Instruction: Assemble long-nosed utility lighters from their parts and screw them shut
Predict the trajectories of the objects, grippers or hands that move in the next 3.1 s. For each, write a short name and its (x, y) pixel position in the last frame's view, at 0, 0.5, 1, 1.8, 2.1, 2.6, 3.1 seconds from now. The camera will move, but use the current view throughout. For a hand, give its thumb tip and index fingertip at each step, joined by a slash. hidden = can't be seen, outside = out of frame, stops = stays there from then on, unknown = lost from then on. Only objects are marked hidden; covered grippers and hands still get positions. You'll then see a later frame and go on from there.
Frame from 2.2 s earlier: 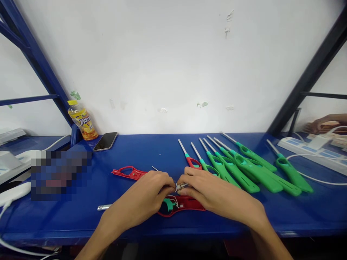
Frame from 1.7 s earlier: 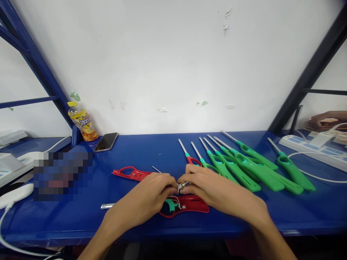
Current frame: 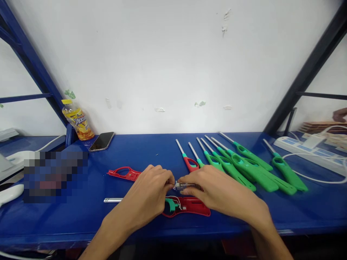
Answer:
clear lighter fuel tank: (184, 186) (192, 191) (190, 198) (189, 198) (189, 199) (190, 199) (192, 203)
left hand: (167, 182)/(171, 192) (163, 199)/(168, 186) (149, 196)/(161, 199) (149, 198)/(156, 208) (149, 200)/(155, 209) (143, 205)/(166, 198) (145, 207)/(171, 200)
right hand: (185, 187)/(185, 198) (190, 193)/(183, 190) (191, 204)/(184, 197) (191, 203)/(182, 195) (191, 203)/(182, 195) (194, 204)/(184, 196) (196, 205)/(182, 201)

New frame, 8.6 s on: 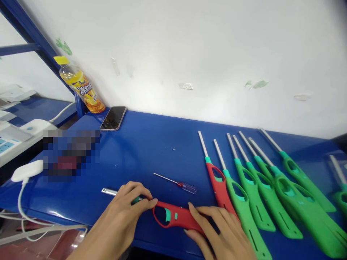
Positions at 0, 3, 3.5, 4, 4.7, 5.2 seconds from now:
red long-nosed lighter body: (165, 214) hidden hidden hidden (162, 200) (164, 203)
red lighter cover shell: (177, 217) hidden hidden hidden (176, 200) (177, 205)
tiny metal screw: (173, 149) (173, 149) (173, 149) (174, 151) (209, 210) (207, 210)

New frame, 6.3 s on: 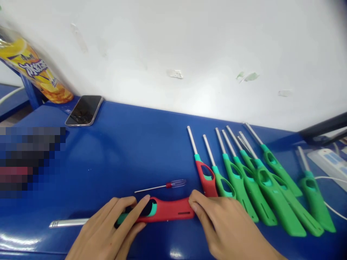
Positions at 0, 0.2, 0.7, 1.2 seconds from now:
red long-nosed lighter body: (152, 209) (152, 209) (153, 211) (144, 199)
red lighter cover shell: (166, 209) (166, 210) (167, 213) (158, 198)
small screwdriver with purple handle: (166, 186) (166, 186) (166, 186) (213, 183)
left hand: (133, 222)/(146, 199) (134, 222)/(147, 199) (141, 223)/(149, 199) (135, 209)/(141, 188)
right hand: (197, 204)/(198, 218) (197, 205)/(199, 219) (181, 183)/(175, 181) (233, 185)/(226, 178)

